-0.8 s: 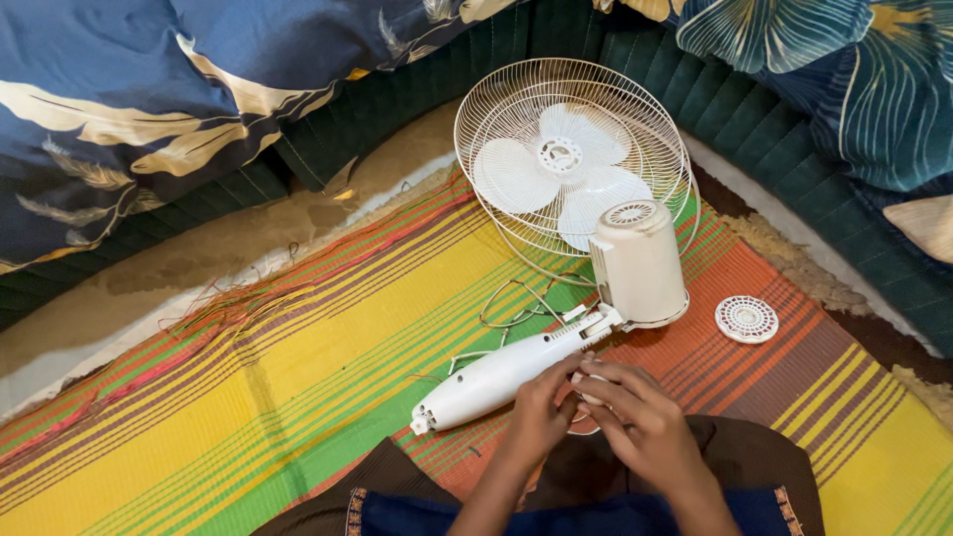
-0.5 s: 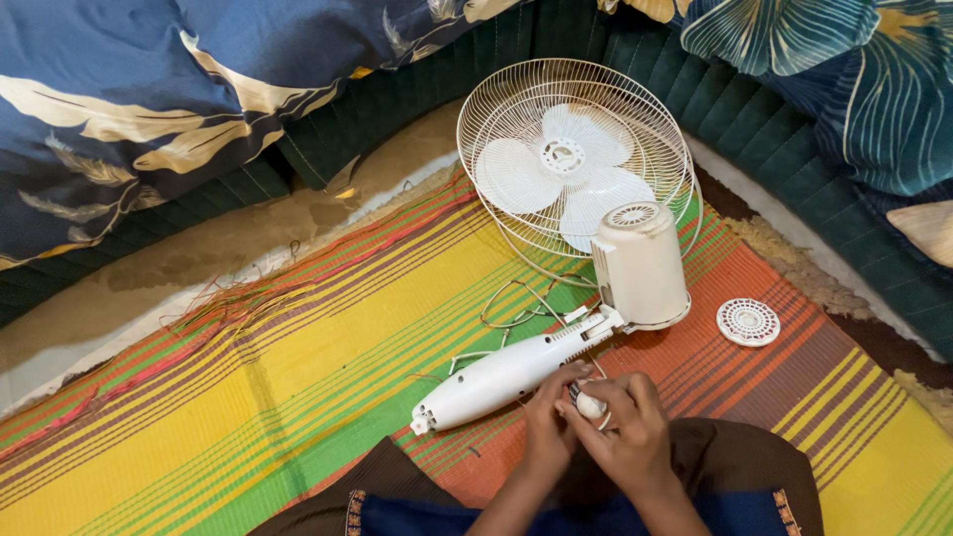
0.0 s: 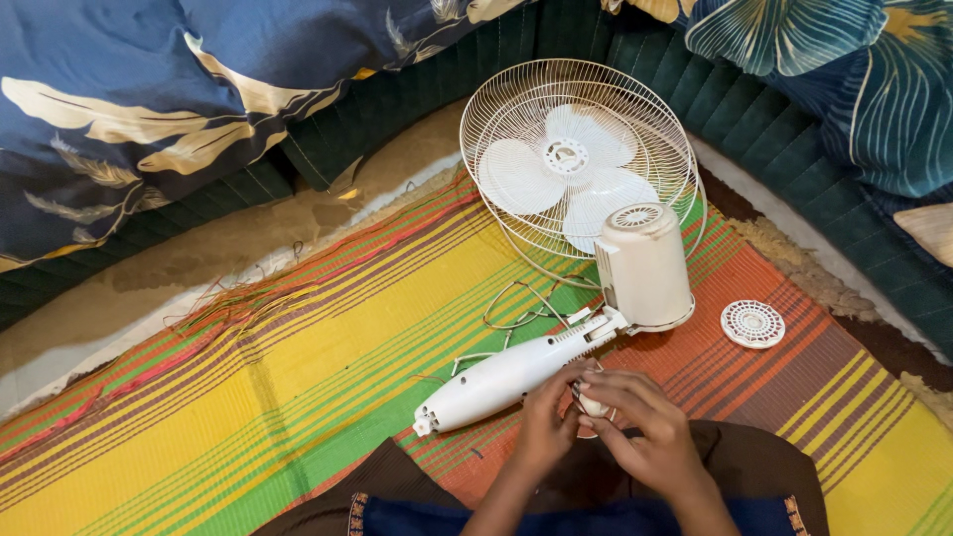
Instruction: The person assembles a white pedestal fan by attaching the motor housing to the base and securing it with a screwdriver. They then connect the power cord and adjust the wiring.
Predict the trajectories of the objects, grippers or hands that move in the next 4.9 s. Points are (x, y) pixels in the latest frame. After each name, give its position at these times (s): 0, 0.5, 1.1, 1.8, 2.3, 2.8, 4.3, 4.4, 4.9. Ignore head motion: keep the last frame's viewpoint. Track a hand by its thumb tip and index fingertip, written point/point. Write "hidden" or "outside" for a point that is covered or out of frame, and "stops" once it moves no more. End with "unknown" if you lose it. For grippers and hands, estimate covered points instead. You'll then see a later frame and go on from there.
left hand: (580, 403)/(587, 367) (583, 401)/(573, 375) (578, 402)/(579, 369) (573, 406)/(586, 368) (576, 402)/(576, 371) (567, 392)/(553, 354) (533, 393)/(502, 347) stops
right hand: (588, 417)/(589, 386) (572, 402)/(615, 391) (592, 413)/(592, 386) (593, 432)/(584, 392) (572, 410)/(604, 380) (570, 403)/(581, 375) (567, 393)/(611, 385) (570, 408)/(596, 377) (585, 415)/(600, 386)

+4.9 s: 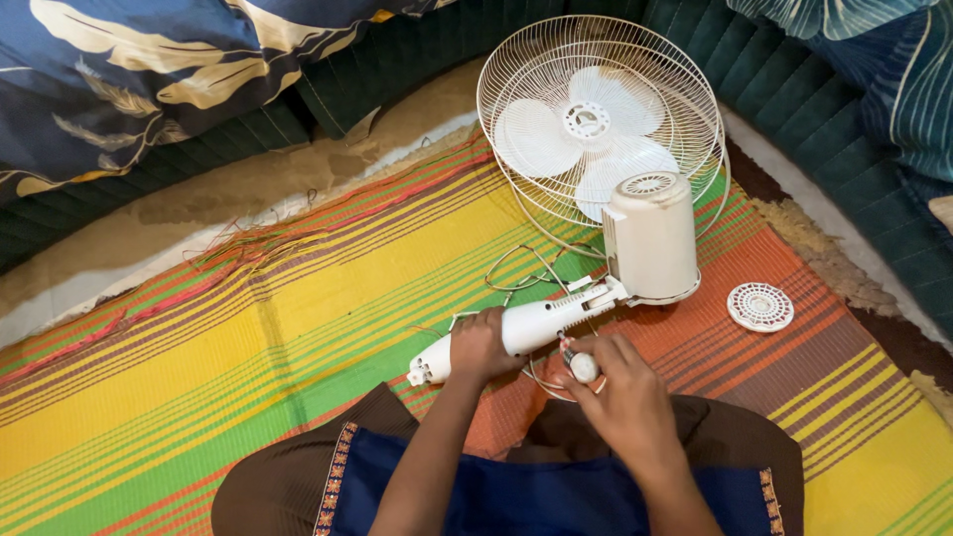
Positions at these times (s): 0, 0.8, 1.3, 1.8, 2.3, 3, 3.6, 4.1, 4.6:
screwdriver with red, black and white handle: (578, 360) (612, 359) (591, 307) (584, 305) (566, 313) (565, 332) stops
left hand: (524, 359)/(501, 310) (524, 359)/(501, 308) (523, 360)/(499, 307) (519, 362)/(499, 309) (517, 361)/(499, 308) (522, 359)/(499, 308) (529, 358)/(501, 308) (525, 356)/(495, 299) (582, 360)/(547, 326)
right hand: (565, 376)/(584, 348) (608, 382)/(625, 347) (595, 321)/(608, 282) (585, 321)/(598, 285) (563, 331)/(573, 296) (538, 337)/(575, 308) (536, 341)/(545, 313) (528, 324)/(553, 309) (535, 335)/(562, 313)

